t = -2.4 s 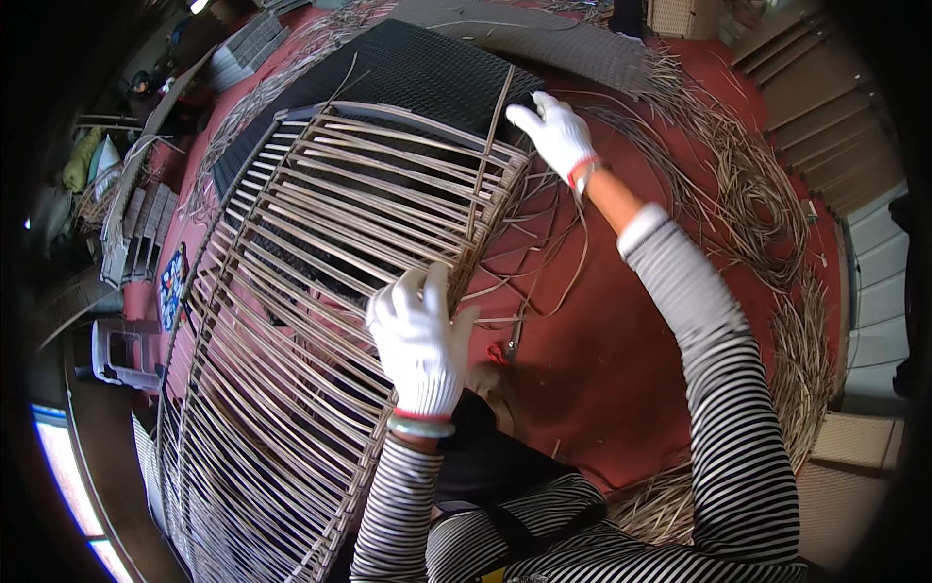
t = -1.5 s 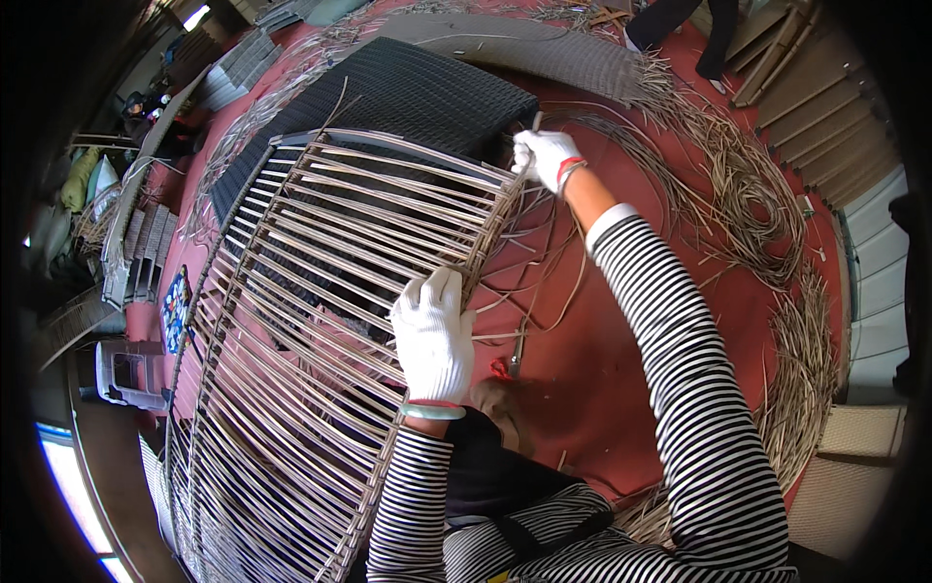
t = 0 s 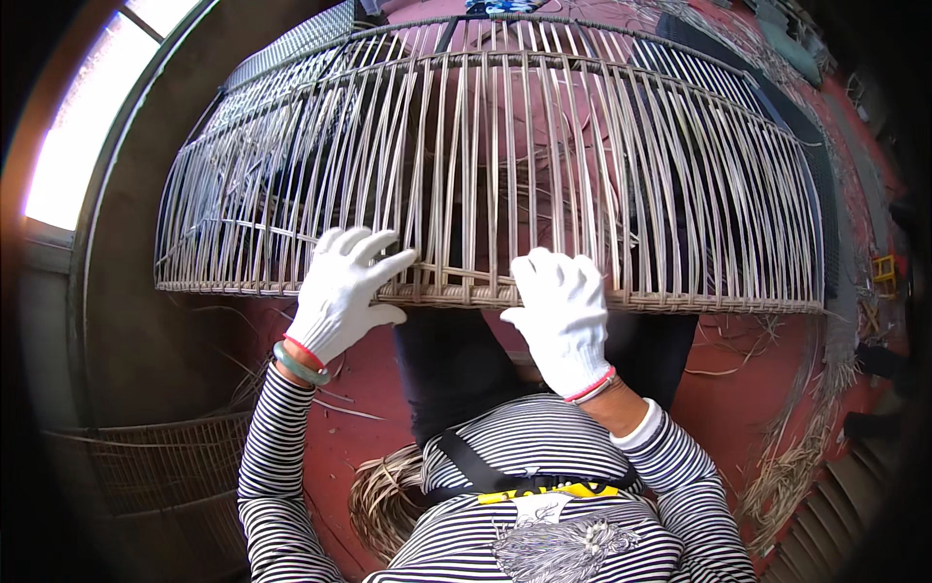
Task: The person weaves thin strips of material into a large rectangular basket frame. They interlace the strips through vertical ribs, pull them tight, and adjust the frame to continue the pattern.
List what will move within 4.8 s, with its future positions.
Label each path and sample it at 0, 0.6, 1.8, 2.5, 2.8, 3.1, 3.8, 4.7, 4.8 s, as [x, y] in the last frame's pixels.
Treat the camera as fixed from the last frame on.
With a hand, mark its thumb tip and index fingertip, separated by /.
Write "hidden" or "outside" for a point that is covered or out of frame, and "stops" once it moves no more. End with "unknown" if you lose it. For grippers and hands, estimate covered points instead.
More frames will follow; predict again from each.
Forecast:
large ribbed wicker basket frame: [488, 168] [461, 175] [522, 166] [471, 176] [363, 185] [313, 207] [301, 217] [317, 217] [320, 218]
long thin tan weaving strip: [459, 274] [463, 291] [564, 282] [335, 257] stops
thin tan weaving strip: [248, 224] [248, 224] [248, 224] [248, 224] [248, 224] [248, 224] [245, 270] [247, 239] [246, 240]
left hand: [392, 306]/[410, 249] [410, 313]/[409, 273] [552, 299]/[573, 271] [584, 311]/[594, 288] [230, 309]/[216, 286] [252, 337]/[239, 316] [198, 373]/[205, 370] [171, 315]/[174, 317] [176, 304]/[179, 301]
right hand: [511, 317]/[519, 263] [515, 322]/[526, 284] [601, 294]/[593, 268] [726, 303]/[721, 279] [700, 291]/[691, 235] [561, 228]/[538, 201] [321, 210]/[326, 202] [324, 199]/[333, 192] [325, 201]/[333, 192]

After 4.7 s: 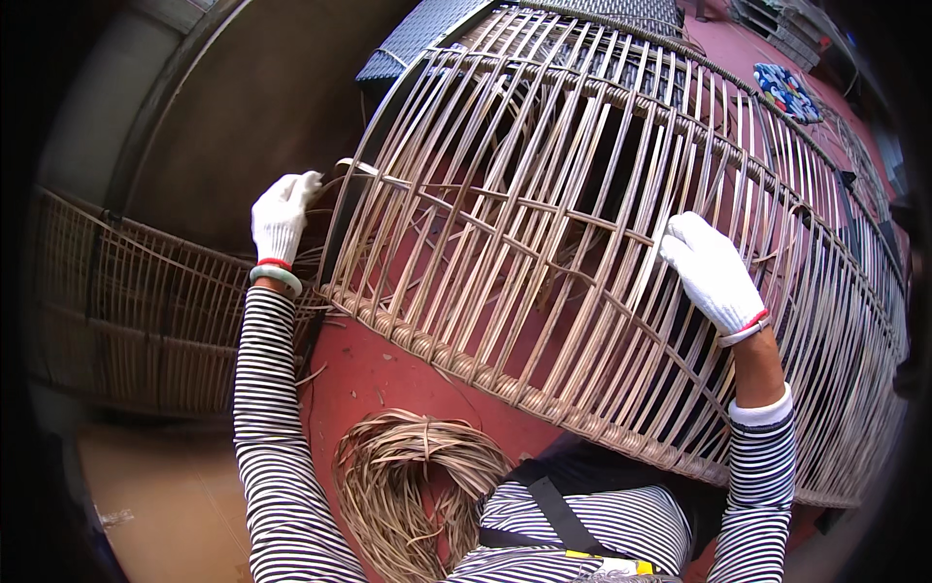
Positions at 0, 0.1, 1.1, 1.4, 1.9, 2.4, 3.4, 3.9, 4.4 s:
large ribbed wicker basket frame: [633, 248] [634, 250] [631, 247] [631, 245] [638, 241] [660, 232] [716, 273] [681, 237] [689, 216]
thin tan weaving strip: [546, 207] [547, 207] [550, 214] [546, 206] [553, 207] [550, 173] [620, 153] [602, 144] [599, 149]
left hand: [309, 180]/[310, 182] [329, 174]/[333, 170] [328, 130]/[341, 108] [323, 130]/[338, 122] [330, 131]/[348, 122] [340, 82]/[344, 86] [362, 65]/[377, 72] [382, 47]/[394, 58] [377, 56]/[389, 65]
right hand: [664, 244]/[668, 238] [662, 246]/[666, 237] [665, 245]/[667, 243] [666, 242]/[666, 242] [674, 248]/[674, 247] [679, 228]/[686, 217] [748, 192]/[769, 173] [768, 218]/[774, 186] [775, 193]/[782, 175]

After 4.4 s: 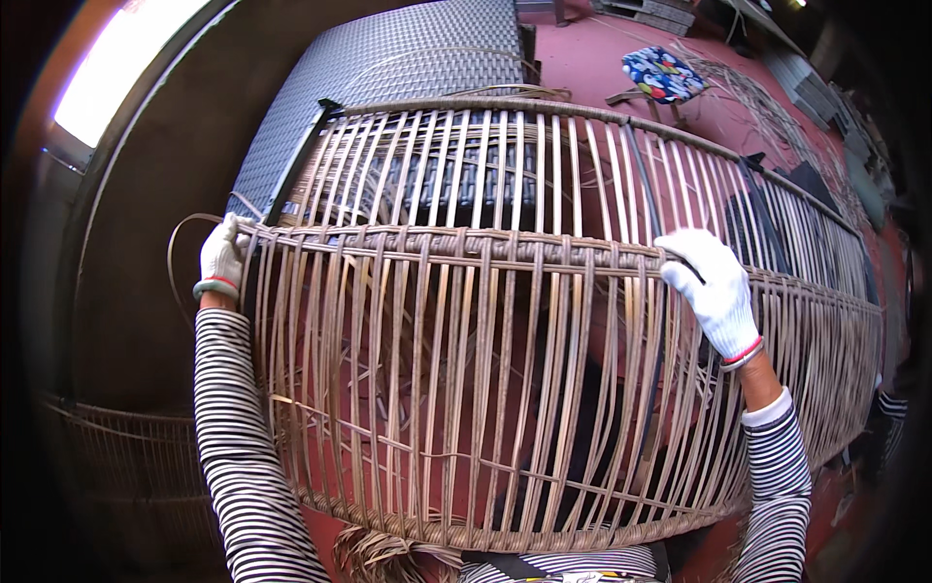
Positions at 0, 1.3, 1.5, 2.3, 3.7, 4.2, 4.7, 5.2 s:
large ribbed wicker basket frame: [561, 328] [522, 334] [538, 337] [544, 333] [588, 333] [609, 324] [632, 322] [629, 315]
thin tan weaving strip: [459, 261] [386, 243] [382, 239] [373, 240] [485, 242] [586, 255] [644, 261] [643, 260]
left hand: [230, 215]/[243, 221] [241, 211]/[253, 218] [236, 212]/[244, 228] [353, 244]/[353, 221] [443, 240]/[447, 227] [543, 254]/[555, 234] [599, 245]/[600, 232] [599, 240]/[592, 236]
right hand: [660, 265]/[667, 232] [433, 242]/[441, 231] [433, 243]/[443, 238] [399, 247]/[406, 241] [523, 256]/[531, 247] [627, 266]/[632, 250] [685, 273]/[686, 251] [677, 258]/[673, 245]

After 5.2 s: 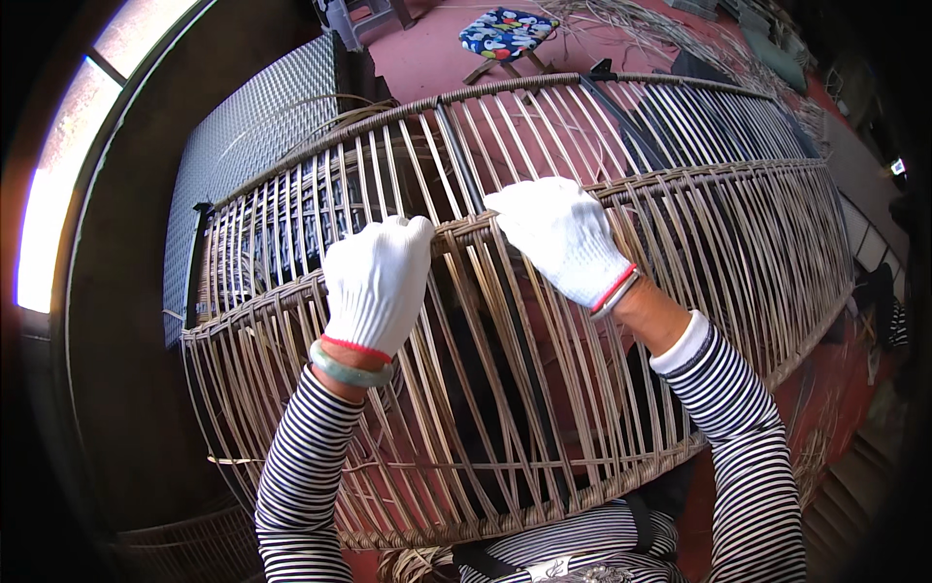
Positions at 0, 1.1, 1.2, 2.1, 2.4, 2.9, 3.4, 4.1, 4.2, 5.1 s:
large ribbed wicker basket frame: [488, 291] [423, 360] [423, 360] [422, 383] [444, 394] [458, 396] [512, 365] [579, 291] [579, 283] [562, 364]
long thin tan weaving strip: [502, 465] [504, 379] [499, 380] [487, 421] [494, 453] [466, 453] [453, 432] [550, 436] [575, 425] [527, 436]
thin tan weaving strip: [459, 239] [297, 296] stops
left hand: [418, 238]/[411, 237] [220, 443]/[225, 431] [223, 453]/[227, 442] [236, 484]/[231, 490] [237, 496]/[239, 512] [307, 524]/[289, 506] [388, 515]/[374, 510] [442, 517]/[439, 504] [441, 521]/[434, 508] [491, 519]/[483, 511]
right hand: [504, 218]/[500, 207] [515, 322]/[501, 287] [498, 417]/[476, 387] [476, 468]/[464, 457] [489, 518]/[475, 509] [501, 523]/[474, 505] [492, 511]/[481, 503] [487, 521]/[477, 514] [508, 512]/[514, 494] [585, 502]/[598, 483]

